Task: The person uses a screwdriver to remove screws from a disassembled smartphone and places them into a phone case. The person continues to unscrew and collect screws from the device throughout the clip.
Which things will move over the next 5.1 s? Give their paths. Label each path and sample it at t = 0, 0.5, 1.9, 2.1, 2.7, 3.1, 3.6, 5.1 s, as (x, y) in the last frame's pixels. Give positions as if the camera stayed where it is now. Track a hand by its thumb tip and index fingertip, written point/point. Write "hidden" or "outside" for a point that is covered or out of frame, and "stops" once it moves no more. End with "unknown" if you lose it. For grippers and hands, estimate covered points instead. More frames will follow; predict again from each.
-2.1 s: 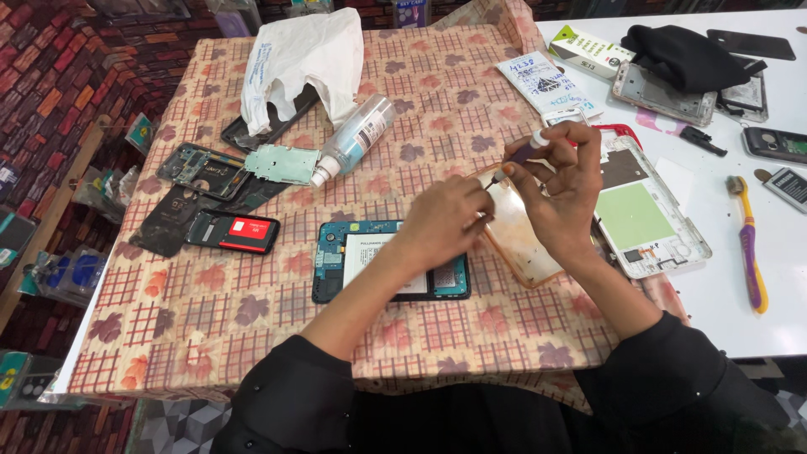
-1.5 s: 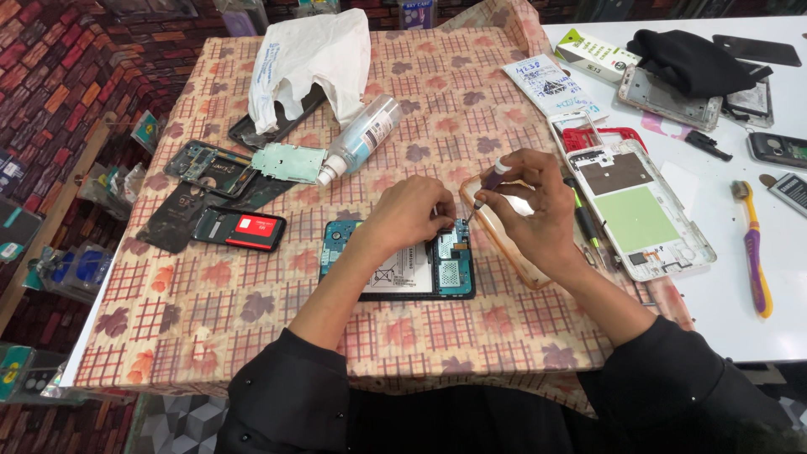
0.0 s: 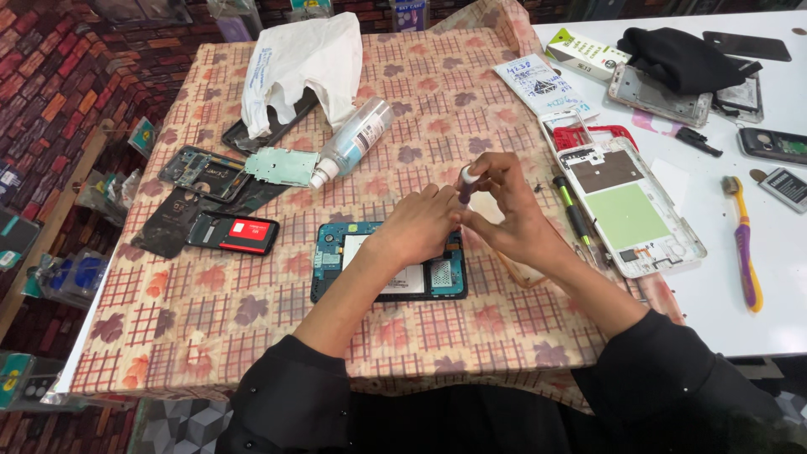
purple-handled screwdriver: (465, 192) (483, 173) (473, 186) (475, 186) (475, 185) (475, 185) (472, 187) (503, 162)
left hand: (452, 227)/(453, 210) (447, 235)/(451, 213) (442, 238)/(440, 220) (442, 238)/(440, 221) (443, 238)/(439, 222) (442, 238)/(439, 222) (443, 237)/(440, 222) (442, 231)/(452, 216)
right hand: (459, 214)/(478, 170) (485, 185)/(507, 139) (471, 199)/(494, 158) (473, 197)/(497, 156) (474, 196)/(496, 156) (474, 199)/(495, 157) (469, 201)/(487, 160) (493, 174)/(533, 125)

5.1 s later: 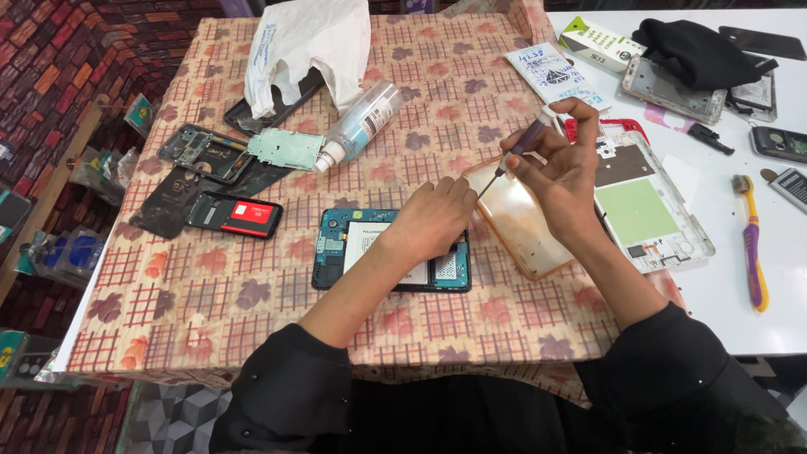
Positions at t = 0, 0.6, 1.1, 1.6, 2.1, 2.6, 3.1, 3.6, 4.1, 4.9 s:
purple-handled screwdriver: (520, 149) (518, 148) (542, 135) (583, 113) (555, 130) (518, 162) (531, 148) (517, 155) (514, 156) (483, 157)
open blue smartphone with white battery: (392, 250) (395, 247) (400, 245) (400, 245) (397, 244) (401, 254) (411, 266) (423, 268) (428, 271) (429, 273)
left hand: (451, 219)/(462, 203) (456, 210)/(459, 199) (483, 193)/(481, 184) (507, 206)/(514, 199) (422, 287)/(451, 199) (451, 256)/(428, 173) (440, 220)/(409, 179) (431, 203)/(395, 178) (436, 206)/(400, 189) (440, 201)/(426, 196)
right hand: (508, 161)/(553, 111) (505, 161)/(550, 113) (530, 145)/(585, 106) (568, 125)/(633, 89) (542, 142)/(596, 107) (502, 177)/(544, 127) (518, 159)/(553, 115) (515, 169)/(540, 114) (508, 171)/(537, 117) (475, 172)/(505, 121)

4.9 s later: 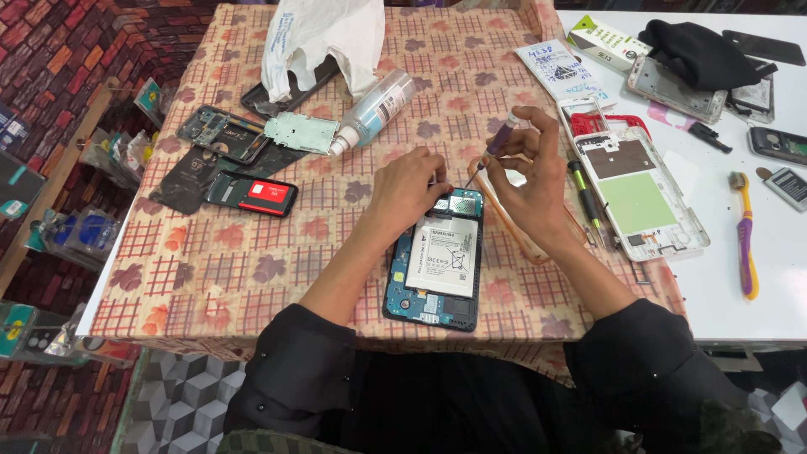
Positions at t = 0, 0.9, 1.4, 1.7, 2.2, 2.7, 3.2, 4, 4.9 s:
purple-handled screwdriver: (494, 145) (493, 145) (491, 145) (484, 152) (460, 148) (467, 158) (474, 154) (490, 151) (537, 174)
open blue smartphone with white battery: (435, 257) (434, 257) (435, 257) (434, 258) (434, 257) (433, 258) (435, 258) (434, 257) (421, 205)
left hand: (449, 188)/(436, 182) (449, 187)/(438, 182) (448, 186)/(438, 182) (447, 188)/(436, 183) (447, 187)/(437, 181) (450, 188)/(439, 184) (455, 213)/(449, 181) (443, 283)/(457, 151) (459, 234)/(449, 129)
right hand: (485, 159)/(517, 110) (483, 160)/(515, 112) (482, 160)/(513, 112) (477, 164)/(503, 120) (459, 170)/(471, 125) (456, 173)/(482, 131) (469, 172)/(492, 130) (473, 162)/(516, 124) (533, 190)/(552, 133)

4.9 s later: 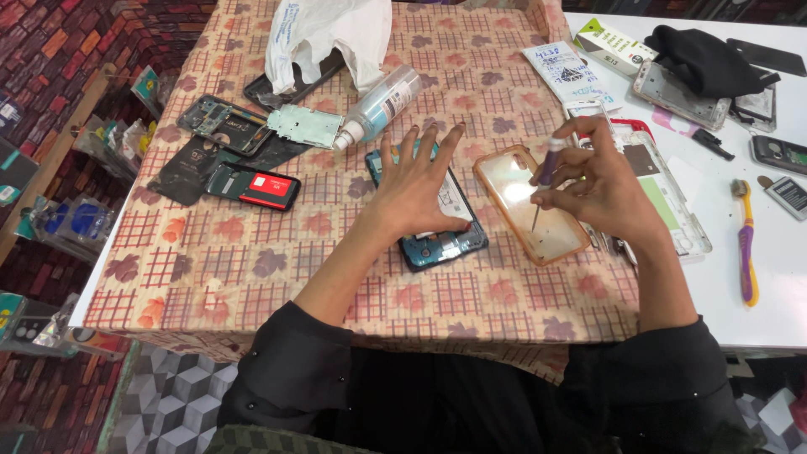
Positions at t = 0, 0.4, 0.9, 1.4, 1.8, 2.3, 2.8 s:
purple-handled screwdriver: (546, 177) (539, 179) (503, 180) (485, 188) (484, 188) (480, 202) (476, 220)
left hand: (463, 234)/(456, 128) (435, 258)/(451, 154) (431, 256)/(442, 159) stops
right hand: (541, 193)/(563, 135) (531, 197)/(548, 141) (499, 199)/(527, 144) (480, 205)/(504, 154) (480, 205)/(503, 155) (474, 222)/(499, 174) (476, 236)/(490, 197)

